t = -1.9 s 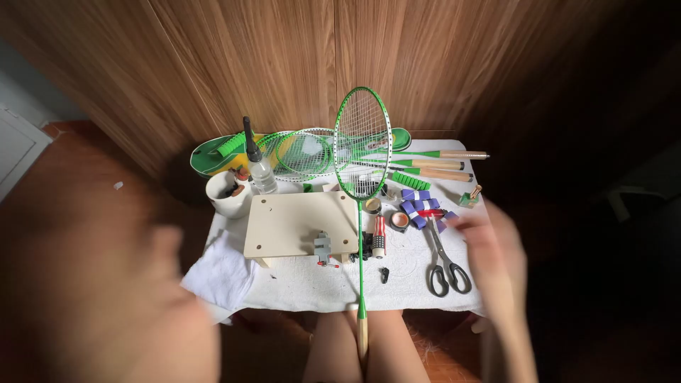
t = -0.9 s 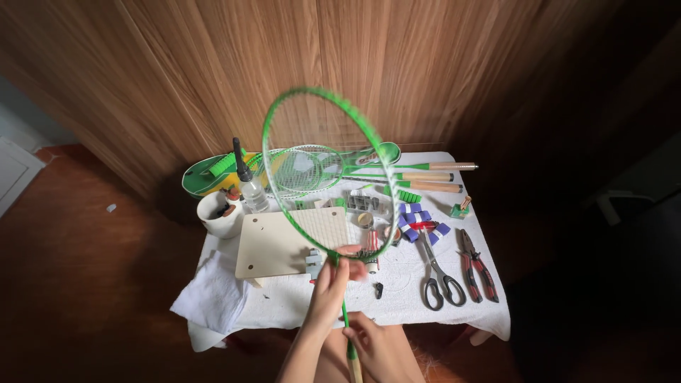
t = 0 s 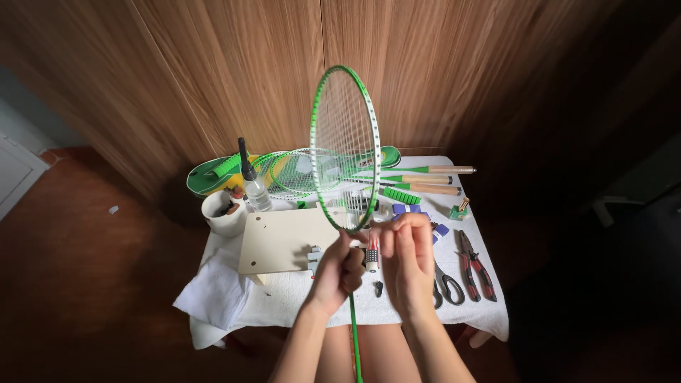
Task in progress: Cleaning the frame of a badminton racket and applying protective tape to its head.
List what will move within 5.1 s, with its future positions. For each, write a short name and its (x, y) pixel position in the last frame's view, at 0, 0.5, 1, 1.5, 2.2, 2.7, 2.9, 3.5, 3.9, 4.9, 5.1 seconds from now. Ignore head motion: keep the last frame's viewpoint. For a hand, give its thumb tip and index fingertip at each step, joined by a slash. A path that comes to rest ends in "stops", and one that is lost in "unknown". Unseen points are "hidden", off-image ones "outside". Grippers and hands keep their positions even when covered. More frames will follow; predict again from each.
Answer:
green and white badminton racket: (347, 179) (350, 191) (336, 190) (339, 186) (343, 182) (347, 184) (347, 187) (352, 185) (345, 187) (366, 185) (354, 186)
left hand: (343, 232)/(363, 243) (347, 242)/(360, 258) (337, 248)/(352, 265) (332, 253)/(353, 266) (335, 249)/(356, 264) (340, 251)/(357, 268) (342, 251)/(358, 267) (346, 249)/(361, 266) (345, 244)/(354, 262) (358, 234)/(367, 259) (349, 236)/(372, 240)
right hand: (393, 232)/(385, 230) (421, 216)/(413, 218) (443, 205)/(438, 211) (408, 232)/(402, 221) (401, 223)/(400, 217) (406, 221)/(407, 221) (405, 221)/(405, 220) (399, 214)/(399, 213) (407, 205)/(405, 203) (465, 225)/(460, 203) (417, 242)/(415, 217)

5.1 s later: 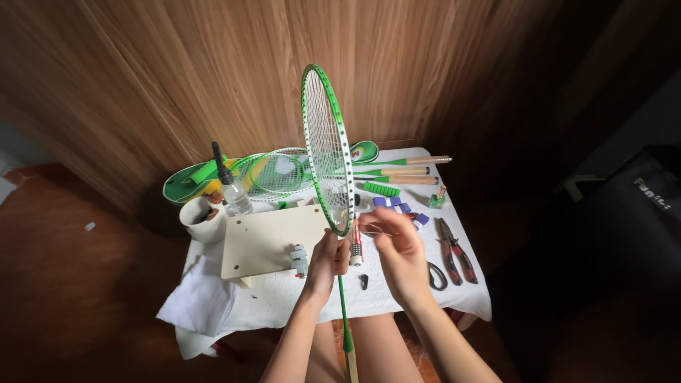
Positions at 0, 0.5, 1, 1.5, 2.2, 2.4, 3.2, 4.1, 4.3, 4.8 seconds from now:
left hand: (329, 228)/(353, 230) (340, 236)/(352, 241) (359, 235)/(335, 209) (353, 221)/(338, 200) (361, 227)/(348, 207) (364, 228)/(353, 209) (360, 235)/(357, 214) (358, 236)/(357, 214) (364, 236)/(362, 217) (369, 234)/(364, 221)
right hand: (392, 228)/(389, 204) (343, 234)/(349, 219) (354, 227)/(354, 219) (378, 203)/(378, 204) (387, 213)/(379, 208) (383, 217)/(377, 207) (382, 225)/(385, 220) (378, 230)/(381, 224) (381, 229)/(388, 225) (379, 228)/(389, 225)

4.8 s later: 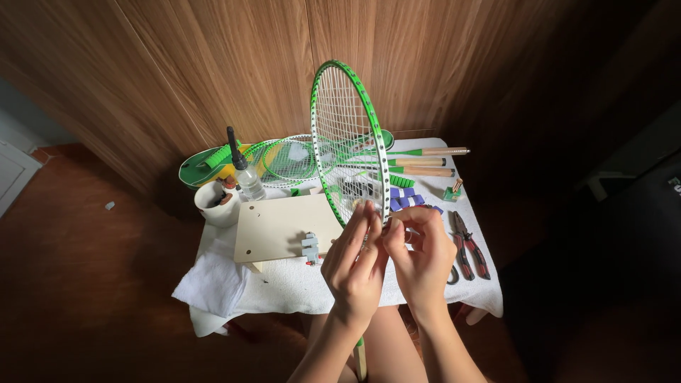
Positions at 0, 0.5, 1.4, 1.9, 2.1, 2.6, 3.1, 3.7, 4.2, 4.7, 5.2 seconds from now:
green and white badminton racket: (352, 179) (355, 180) (352, 181) (350, 181) (351, 180) (352, 179) (348, 180) (340, 179) (353, 172) (360, 170) (363, 170)
right hand: (393, 222)/(403, 219) (390, 224)/(400, 218) (389, 227)/(402, 217) (393, 225)/(406, 226) (393, 226)/(407, 226) (401, 214)/(407, 209) (398, 211)/(403, 203) (392, 201)/(390, 186) (404, 177)/(398, 176) (396, 191)/(396, 190) (396, 212)/(394, 213)

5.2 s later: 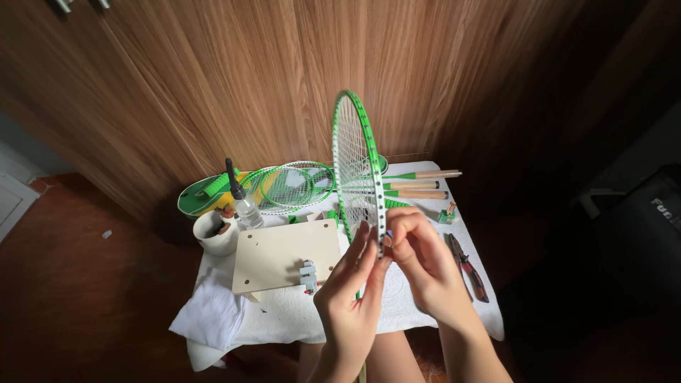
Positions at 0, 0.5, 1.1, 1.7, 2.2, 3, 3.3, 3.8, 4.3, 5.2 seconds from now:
green and white badminton racket: (359, 202) (354, 226) (358, 227) (361, 230) (357, 229) (363, 228) (367, 228) (354, 219) (349, 218) (357, 219)
left hand: (383, 263)/(371, 236) (373, 282)/(362, 261) (374, 283)/(369, 264) (385, 285)/(378, 268) (377, 287)/(374, 268) (383, 286)/(379, 268) (386, 287)/(384, 270) (379, 267)/(372, 251) (377, 261)/(371, 243) (378, 266)/(381, 250)
right hand: (392, 243)/(390, 243) (379, 268)/(377, 267) (381, 275)/(385, 265) (393, 274)/(395, 262) (396, 271)/(391, 265) (392, 277)/(394, 264) (394, 280)/(396, 270) (387, 261)/(386, 245) (384, 251)/(386, 241) (402, 256)/(398, 251)

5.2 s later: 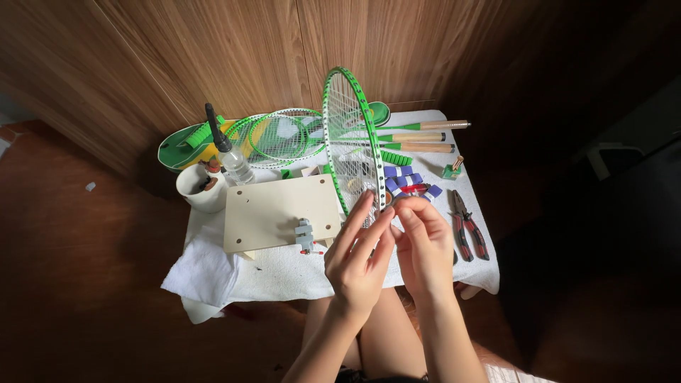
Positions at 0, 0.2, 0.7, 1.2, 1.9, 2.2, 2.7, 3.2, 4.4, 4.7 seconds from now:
green and white badminton racket: (354, 170) (351, 171) (357, 174) (370, 171) (355, 175) (351, 179) (355, 178) (356, 178) (363, 183) (362, 183)
left hand: (379, 224)/(383, 207) (386, 220)/(386, 208) (390, 225)/(387, 215) (392, 230)/(384, 214) (380, 220)/(375, 210) (379, 227)/(371, 211) (381, 242)/(376, 209) (384, 238)/(381, 212) (386, 238)/(375, 230) (386, 240)/(380, 234)
right hand: (406, 212)/(401, 206) (406, 214)/(401, 206) (405, 218)/(399, 213) (397, 230)/(399, 215) (382, 226)/(380, 220) (395, 219)/(392, 218) (395, 226)/(397, 223) (395, 231)/(396, 224) (399, 239)/(390, 231) (403, 243)/(398, 238)

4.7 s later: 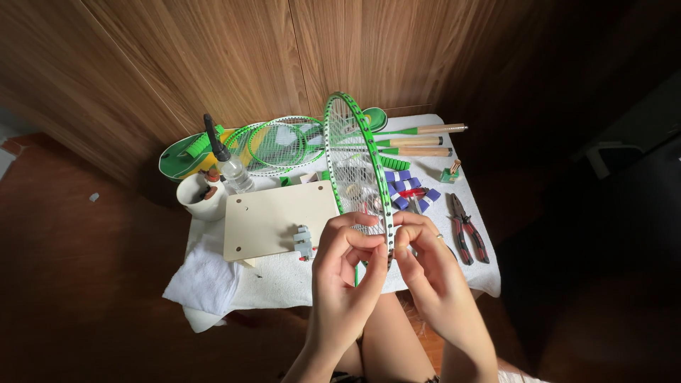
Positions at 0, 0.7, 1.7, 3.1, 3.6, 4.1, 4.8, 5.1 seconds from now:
green and white badminton racket: (359, 191) (369, 187) (370, 190) (334, 201) (337, 204) (340, 214) (343, 206) (335, 199)
left hand: (383, 249)/(377, 242) (386, 252)/(382, 234) (380, 254)/(389, 233) (336, 246)/(352, 241) (288, 238)/(303, 222) (265, 165)/(283, 157) (269, 175)/(285, 162) (265, 164)/(282, 156)
right hand: (401, 251)/(395, 246) (386, 251)/(391, 246) (386, 254)/(408, 240) (360, 261)/(349, 249) (345, 297)/(336, 294) (346, 304)/(336, 300) (347, 297)/(337, 290) (379, 264)/(372, 249)

